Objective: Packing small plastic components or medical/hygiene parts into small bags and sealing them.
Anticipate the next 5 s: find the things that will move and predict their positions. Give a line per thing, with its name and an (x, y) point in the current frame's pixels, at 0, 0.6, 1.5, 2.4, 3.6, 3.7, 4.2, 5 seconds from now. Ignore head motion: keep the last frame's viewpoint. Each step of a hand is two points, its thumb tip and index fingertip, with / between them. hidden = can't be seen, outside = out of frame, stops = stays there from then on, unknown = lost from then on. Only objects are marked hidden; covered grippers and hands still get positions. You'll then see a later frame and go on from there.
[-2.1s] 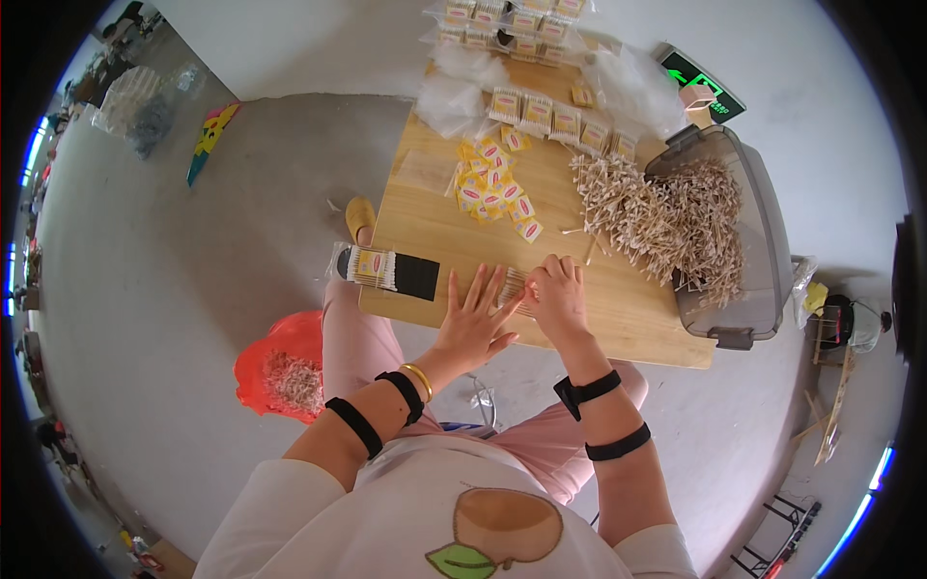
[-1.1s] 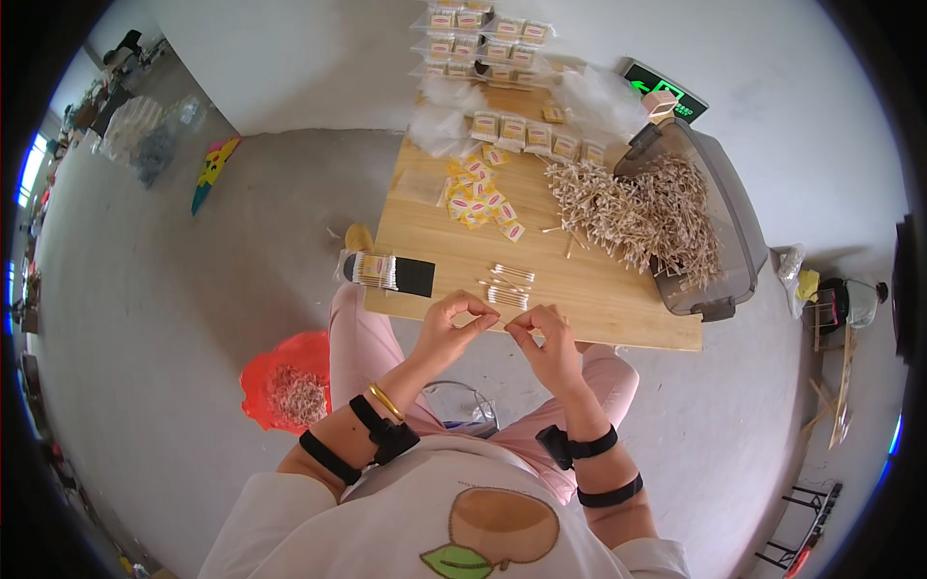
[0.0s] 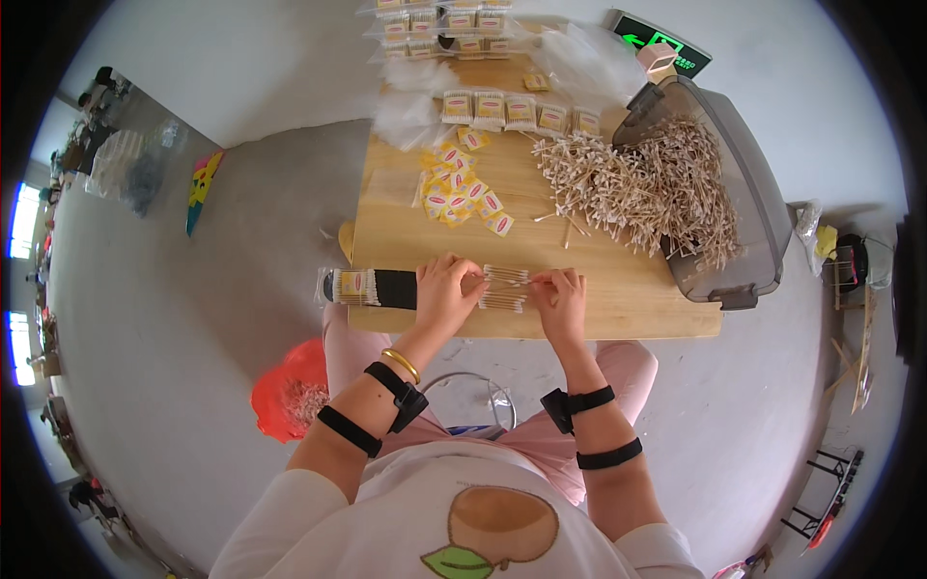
left hand: (482, 287)/(477, 274) (514, 316)/(507, 265) (501, 315)/(478, 263) (477, 339)/(463, 271) unknown
right hand: (537, 288)/(537, 281) (546, 287)/(540, 282) (486, 311)/(510, 268) (500, 337)/(497, 304) (499, 319)/(503, 292) (499, 318)/(503, 292) (500, 303)/(504, 284) (506, 298)/(505, 279)

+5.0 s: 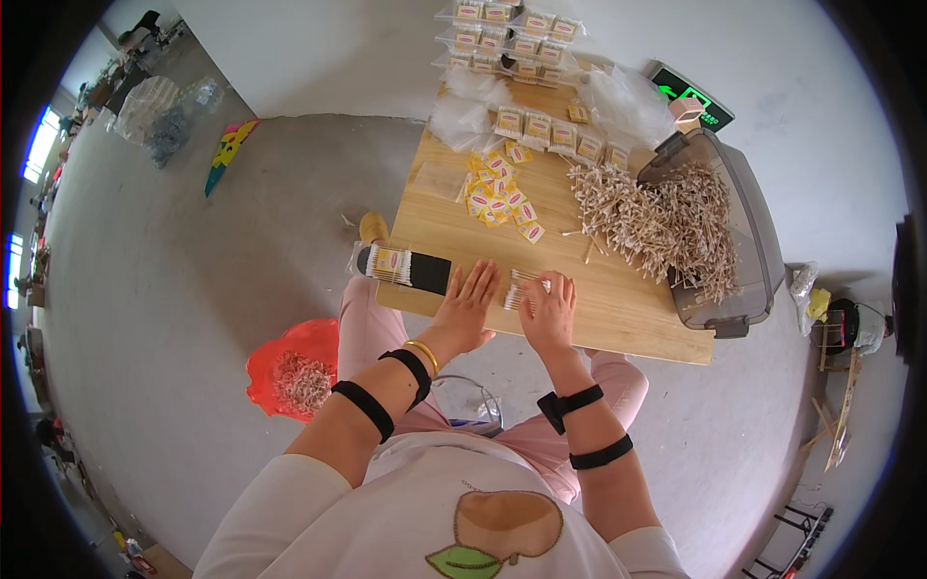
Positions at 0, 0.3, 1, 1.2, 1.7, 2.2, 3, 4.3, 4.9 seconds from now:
bunch of cotton swabs: (526, 291) (523, 291) (522, 297) (517, 296) (515, 295) (516, 293) (411, 272) hidden hidden
right hand: (525, 302)/(527, 284) (532, 294)/(531, 278) (525, 318)/(551, 278) (517, 316)/(542, 278) (510, 314)/(534, 278) (507, 309)/(532, 275) (419, 292)/(433, 254) (385, 293)/(420, 248) (413, 289)/(419, 257)

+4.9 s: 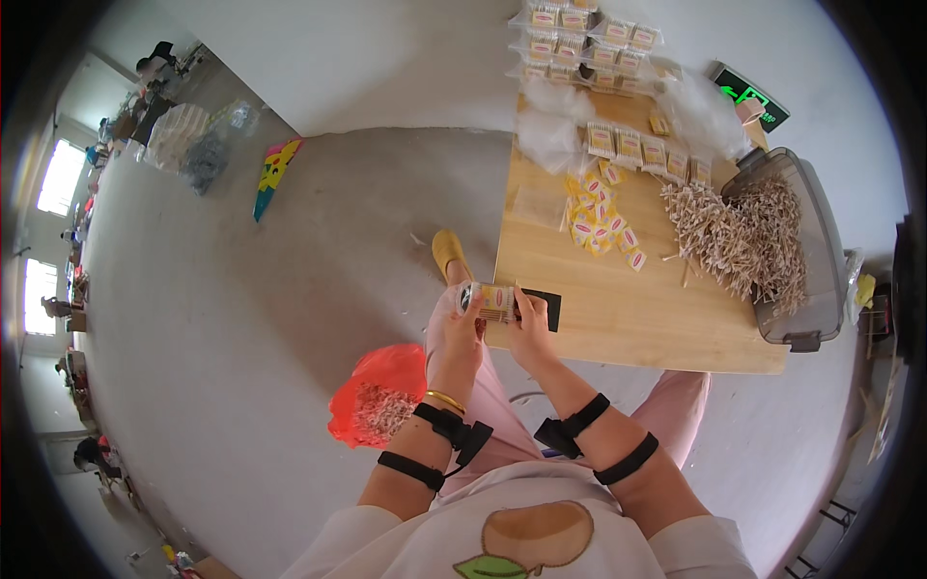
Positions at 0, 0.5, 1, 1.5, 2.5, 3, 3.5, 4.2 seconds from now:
small clear labelled bag of cotton swabs: (491, 301) (477, 298) (472, 300) (446, 295) (593, 565) outside outside (719, 479)
left hand: (475, 295)/(474, 287) (487, 291)/(483, 289) (483, 291)/(480, 290) (464, 284)/(462, 278) (584, 453)/(584, 407) (645, 515)/(657, 473) (671, 511)/(681, 481) (658, 389)/(660, 375)
right hand: (511, 320)/(515, 286) (499, 314)/(500, 288) (505, 321)/(495, 304) (480, 305)/(472, 299) (621, 441)/(622, 430) (688, 503)/(705, 493) (690, 483)/(698, 464) (688, 386)/(687, 381)

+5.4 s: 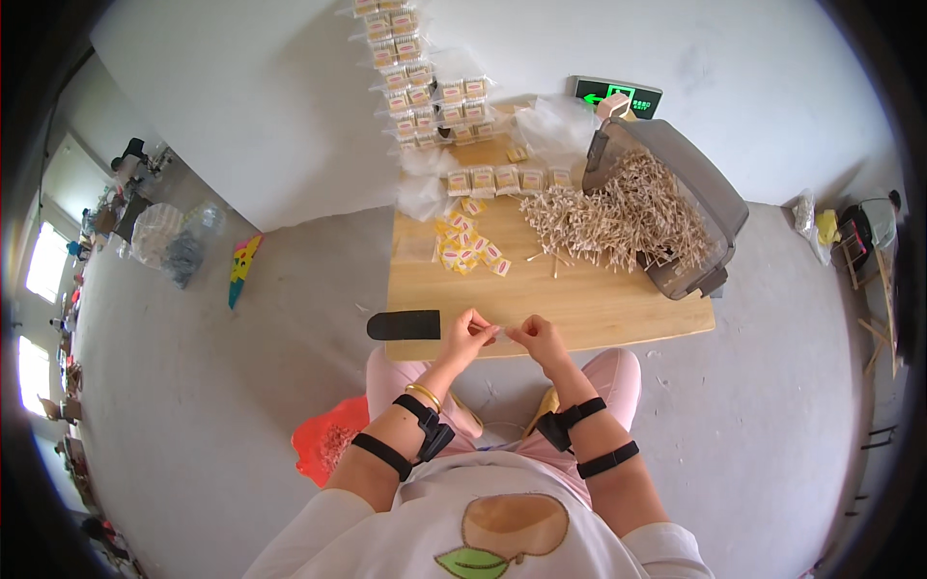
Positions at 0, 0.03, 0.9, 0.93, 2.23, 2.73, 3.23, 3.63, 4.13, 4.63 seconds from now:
small clear labelled bag of cotton swabs: (501, 337) (502, 338) (505, 333) (506, 335) (509, 312) (509, 331) (506, 333) (508, 325) (501, 323) (516, 365)
left hand: (498, 326)/(487, 328) (497, 327)/(486, 328) (501, 323)/(492, 324) (503, 323)/(493, 324) (504, 300)/(499, 305) (504, 321)/(498, 325) (502, 319)/(495, 323) (504, 315)/(496, 317) (517, 343)/(510, 325) (534, 380)/(528, 363)
right hand: (507, 331)/(520, 335) (506, 333)/(520, 337) (507, 325)/(512, 315) (509, 323)/(514, 313) (515, 304)/(523, 304) (512, 325)/(523, 325) (513, 323)/(521, 324) (512, 318)/(520, 316) (515, 323)/(516, 320) (537, 362)/(539, 353)

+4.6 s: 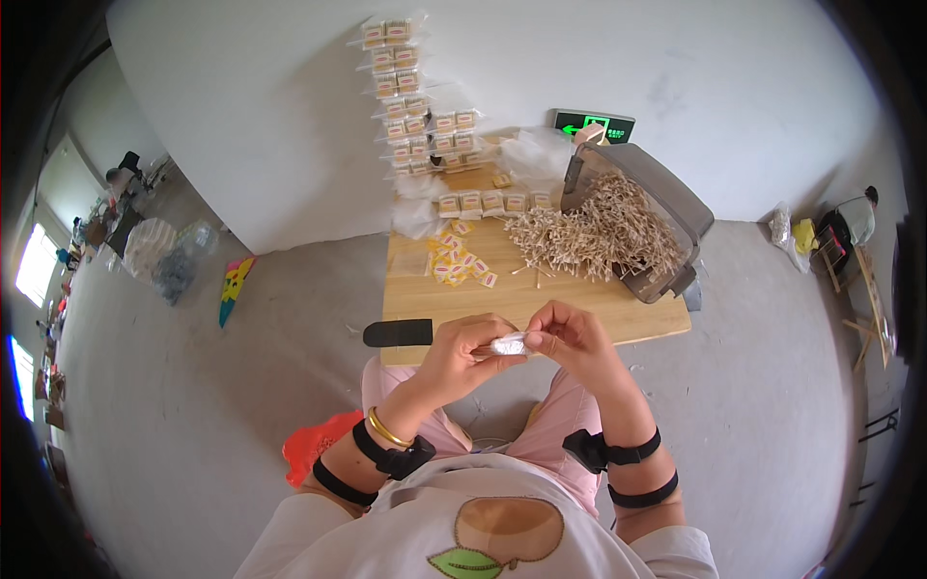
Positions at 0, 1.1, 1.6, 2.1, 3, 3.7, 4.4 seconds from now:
small clear labelled bag of cotton swabs: (507, 345) (502, 340) (515, 302) (534, 336) (523, 333) (533, 339) (514, 352)
left hand: (524, 358)/(518, 343) (513, 355)/(521, 341) (496, 315)/(493, 291) (515, 350)/(517, 319) (503, 351)/(500, 322) (511, 363)/(507, 336) (512, 368)/(499, 319)
right hand: (525, 339)/(526, 333) (518, 314)/(519, 336) (545, 309)/(536, 313) (539, 331)/(529, 325) (525, 347)/(525, 317) (528, 355)/(529, 325) (520, 362)/(518, 334)

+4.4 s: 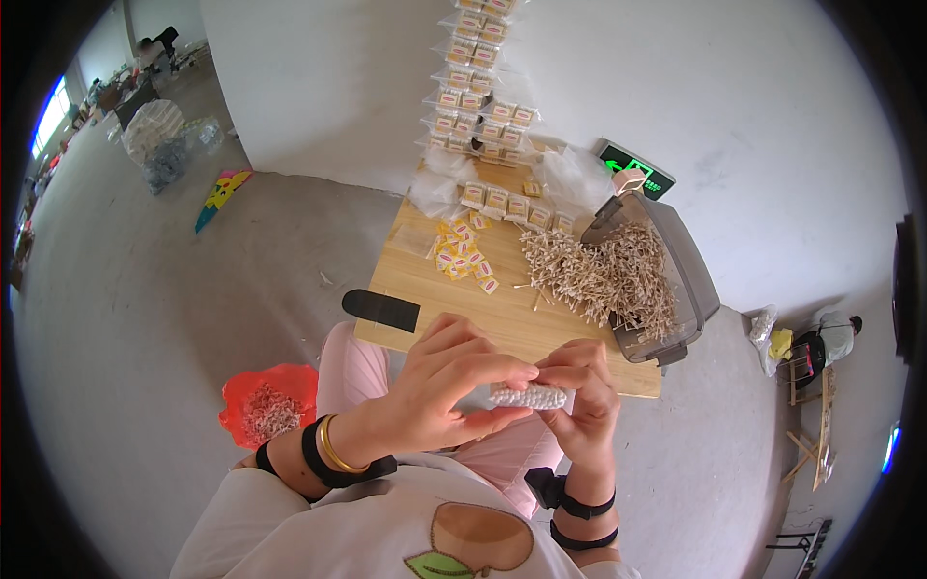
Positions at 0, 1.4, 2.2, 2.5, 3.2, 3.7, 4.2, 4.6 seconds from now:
small clear labelled bag of cotton swabs: (529, 397) (513, 413) (535, 415) (526, 447) (496, 427) (493, 432) (474, 373) (499, 335)
left hand: (522, 412)/(537, 368) (520, 430)/(531, 392) (517, 438)/(531, 395) (512, 461)/(521, 431) (477, 435)/(470, 381) (466, 441)/(458, 383) (444, 370)/(450, 357) (481, 358)/(476, 342)
right hand: (525, 404)/(534, 375) (516, 411)/(517, 384) (529, 424)/(532, 396) (522, 443)/(525, 416) (519, 430)/(529, 413) (522, 438)/(521, 415) (515, 418)/(506, 382) (505, 359)/(497, 357)

